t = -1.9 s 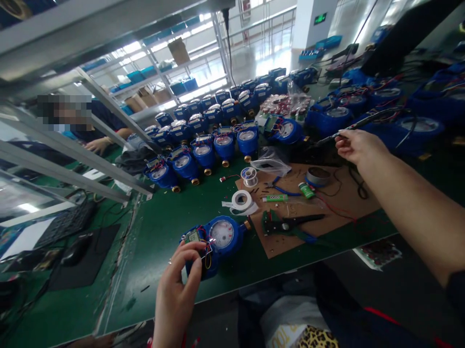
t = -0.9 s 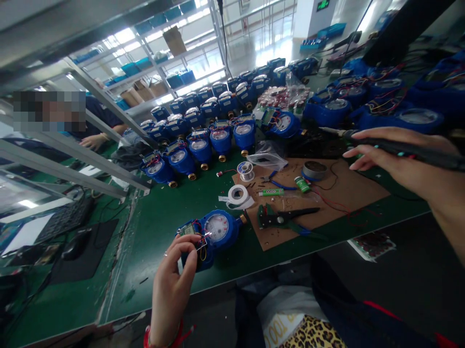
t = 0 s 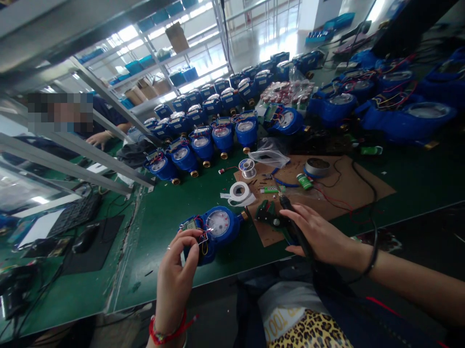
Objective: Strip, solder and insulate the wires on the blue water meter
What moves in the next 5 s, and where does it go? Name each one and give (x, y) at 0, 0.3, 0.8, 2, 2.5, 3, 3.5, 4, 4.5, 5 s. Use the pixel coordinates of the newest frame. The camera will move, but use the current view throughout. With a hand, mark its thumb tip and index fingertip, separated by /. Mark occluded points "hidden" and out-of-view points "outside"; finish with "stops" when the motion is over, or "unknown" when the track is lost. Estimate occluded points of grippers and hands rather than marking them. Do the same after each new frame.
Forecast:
black soldering iron: (293, 221) (289, 222) (314, 196) (317, 234) (310, 230) (245, 246) (232, 247) (226, 243) (227, 242) (230, 242)
green and black wire stripper: (276, 217) (275, 216) (302, 195) (306, 194) stops
right hand: (290, 244)/(281, 214) (292, 234)/(277, 211) (311, 212)/(310, 184) (307, 230)/(308, 223) (315, 221)/(317, 215) (274, 231)/(274, 222) (249, 237)/(249, 231) (240, 237)/(241, 231) stops

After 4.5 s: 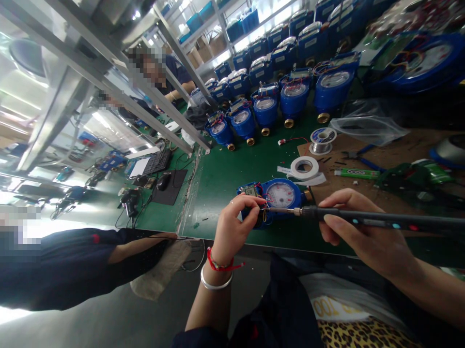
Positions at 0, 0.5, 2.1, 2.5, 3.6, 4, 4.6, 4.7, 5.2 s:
black soldering iron: (360, 218) (362, 219) (361, 219) (361, 219) outside outside hidden hidden hidden
round metal flux tin: (451, 153) (451, 153) (451, 153) (451, 153) (451, 153) (414, 161) (367, 171) (355, 173) (294, 202)

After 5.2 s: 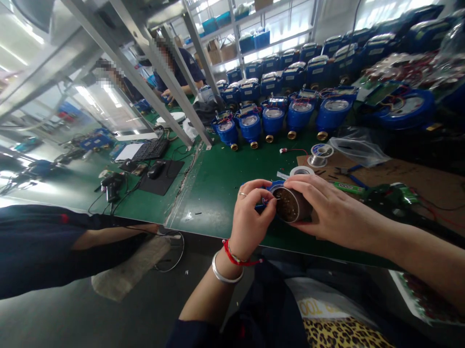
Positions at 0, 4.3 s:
round metal flux tin: (292, 205) (450, 178)
left hand: (273, 200)/(275, 204) (266, 206)/(267, 209)
right hand: (293, 218)/(285, 189) (461, 218)/(459, 208)

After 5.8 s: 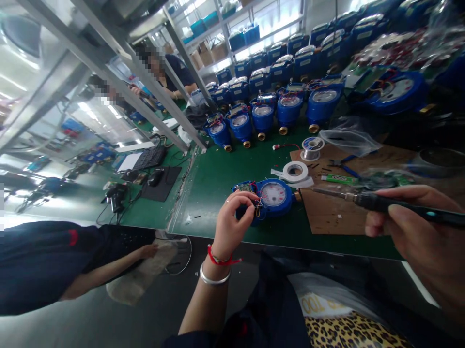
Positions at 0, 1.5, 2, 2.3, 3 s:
black soldering iron: (392, 206) (325, 208) (328, 212) stops
right hand: (376, 206)/(370, 196) (316, 210)/(316, 200) (307, 212)/(308, 205) stops

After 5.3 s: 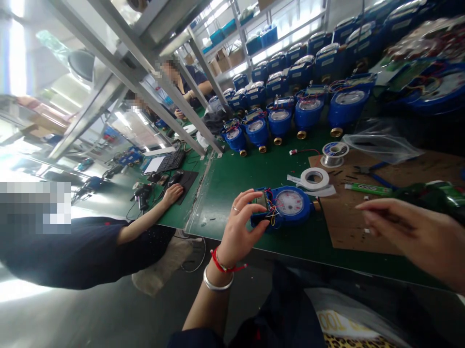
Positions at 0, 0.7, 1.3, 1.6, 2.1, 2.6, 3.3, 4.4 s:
green lighter: (367, 189) (367, 189) (367, 189) (367, 189) (367, 189) (367, 189) (367, 189) (355, 178)
left hand: (267, 221)/(267, 212) (272, 215)/(277, 215) (271, 219)/(276, 219) (269, 213)/(273, 212) (275, 212)/(279, 211) (281, 216)/(280, 208) (271, 214)/(275, 209) (256, 195)/(258, 183)
right hand: (358, 223)/(352, 214) (295, 217)/(286, 212) (279, 217)/(279, 215) (282, 213)/(281, 212) (284, 212)/(283, 211) (285, 212)/(282, 212) (289, 214)/(283, 207) (357, 187)/(363, 183)

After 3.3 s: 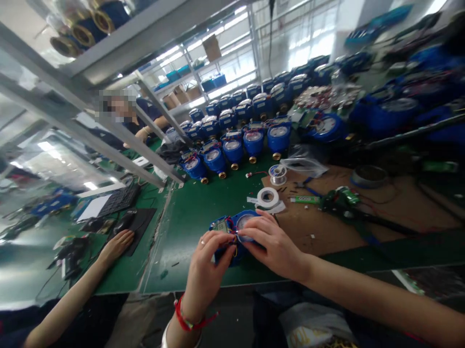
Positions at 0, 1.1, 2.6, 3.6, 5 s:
green lighter: (305, 199) (297, 193) (266, 263) (264, 265) (260, 267)
blue water meter with wires: (237, 230) (242, 235) (237, 243) (238, 239) (237, 238)
left hand: (232, 245)/(235, 239) (216, 228)/(219, 213) (228, 257)/(230, 249) (234, 257)/(241, 255) (236, 256)/(241, 256)
right hand: (248, 242)/(241, 236) (299, 201)/(302, 196) (266, 239)/(254, 269) (258, 240)/(263, 274) (252, 249)/(257, 270)

